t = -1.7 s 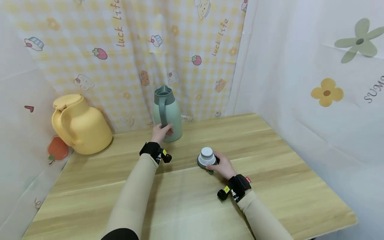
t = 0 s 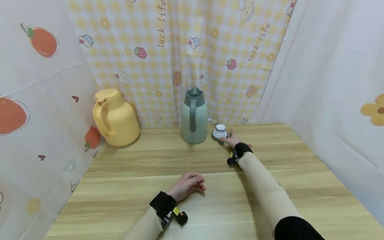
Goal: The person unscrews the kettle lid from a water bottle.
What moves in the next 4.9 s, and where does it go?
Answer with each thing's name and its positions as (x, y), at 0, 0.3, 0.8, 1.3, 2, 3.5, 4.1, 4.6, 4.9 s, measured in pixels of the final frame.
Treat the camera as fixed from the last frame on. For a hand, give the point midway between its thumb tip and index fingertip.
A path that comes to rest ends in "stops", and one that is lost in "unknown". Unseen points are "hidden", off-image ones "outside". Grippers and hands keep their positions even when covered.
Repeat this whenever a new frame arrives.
green and white stopper lid: (220, 133) (231, 133) stops
yellow thermos jug: (117, 119) (117, 119) (117, 119) (117, 119) (121, 124) (213, 156) (212, 159) stops
yellow and white stopper lid: (107, 95) (107, 95) (107, 95) (107, 95) (110, 99) (213, 126) (208, 124) (204, 125) (204, 125)
left hand: (203, 182) (204, 182) (196, 177) unknown
right hand: (225, 135) (238, 153) (245, 163) (248, 165) (248, 165) (245, 155) (203, 121) (199, 126) (198, 130)

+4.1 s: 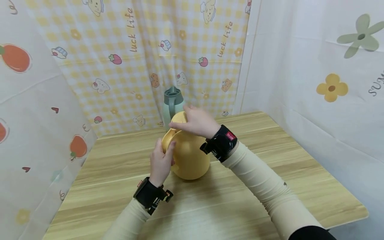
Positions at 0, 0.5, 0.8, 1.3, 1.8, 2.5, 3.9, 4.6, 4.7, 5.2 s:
yellow thermos jug: (188, 150) (187, 152) (187, 151) (186, 149) (187, 149) (188, 149) (188, 148) (190, 141) stops
yellow and white stopper lid: (181, 119) (178, 120) (178, 120) (179, 120) (182, 121) (184, 120) (185, 120) (187, 114) stops
left hand: (170, 144) (171, 145) (171, 145) (169, 145) (166, 144) (165, 143) (165, 143) (189, 146) stops
right hand: (175, 116) (173, 121) (172, 125) (172, 122) (176, 122) (185, 123) (199, 127) (195, 139) stops

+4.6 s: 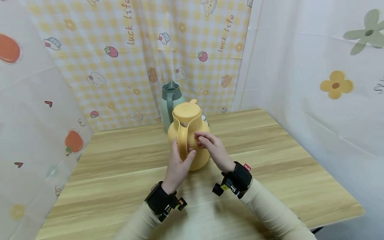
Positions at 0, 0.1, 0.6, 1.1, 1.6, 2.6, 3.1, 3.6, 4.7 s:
left hand: (187, 143) (190, 144) (187, 143) (188, 110) (186, 110) (190, 109) (192, 107) (193, 106) (185, 106)
right hand: (194, 136) (194, 135) (192, 135) (196, 138) (202, 135) stops

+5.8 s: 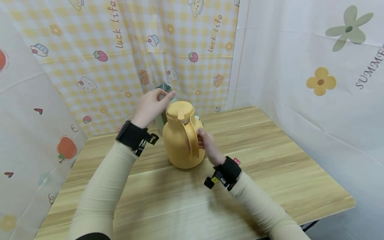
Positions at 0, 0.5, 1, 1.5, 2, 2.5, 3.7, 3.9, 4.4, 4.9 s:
yellow thermos jug: (184, 139) (182, 138) (178, 140) (176, 141) (174, 143) (175, 143) (176, 140) (174, 140) (173, 140) (166, 142)
yellow and white stopper lid: (180, 111) (178, 110) (174, 111) (171, 112) (169, 113) (180, 97) (209, 150) (207, 150) (206, 153) (205, 155)
left hand: (169, 97) (178, 131) (191, 140) (174, 143) (158, 144) (158, 145) (159, 145) (161, 146) (163, 147) (159, 152)
right hand: (192, 133) (186, 98) (166, 108) (165, 111) (162, 110) (182, 87) (214, 144) (213, 144) stops

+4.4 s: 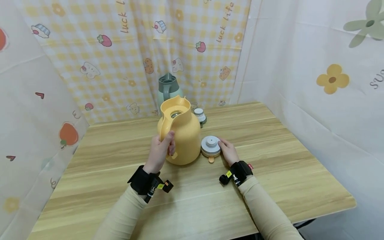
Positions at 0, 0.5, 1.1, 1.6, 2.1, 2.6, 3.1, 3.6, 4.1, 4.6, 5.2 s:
yellow thermos jug: (179, 133) (173, 134) (170, 137) (134, 144) (104, 141) (95, 124) (95, 118) stops
left hand: (169, 140) (164, 144) (157, 146) (117, 152) (83, 145) (78, 121) (77, 115) (85, 123) unknown

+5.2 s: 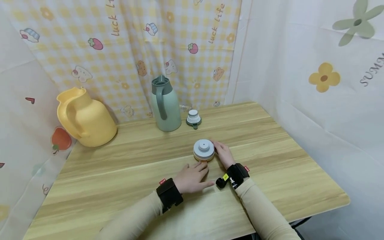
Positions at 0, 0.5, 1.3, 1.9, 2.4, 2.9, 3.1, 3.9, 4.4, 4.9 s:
yellow and white stopper lid: (204, 151) (199, 151) (157, 154) (137, 141) (130, 128) stops
left hand: (209, 176) (198, 175) (158, 177) (143, 160) (138, 143) (137, 141) (139, 143) (145, 156) (150, 159) (149, 159)

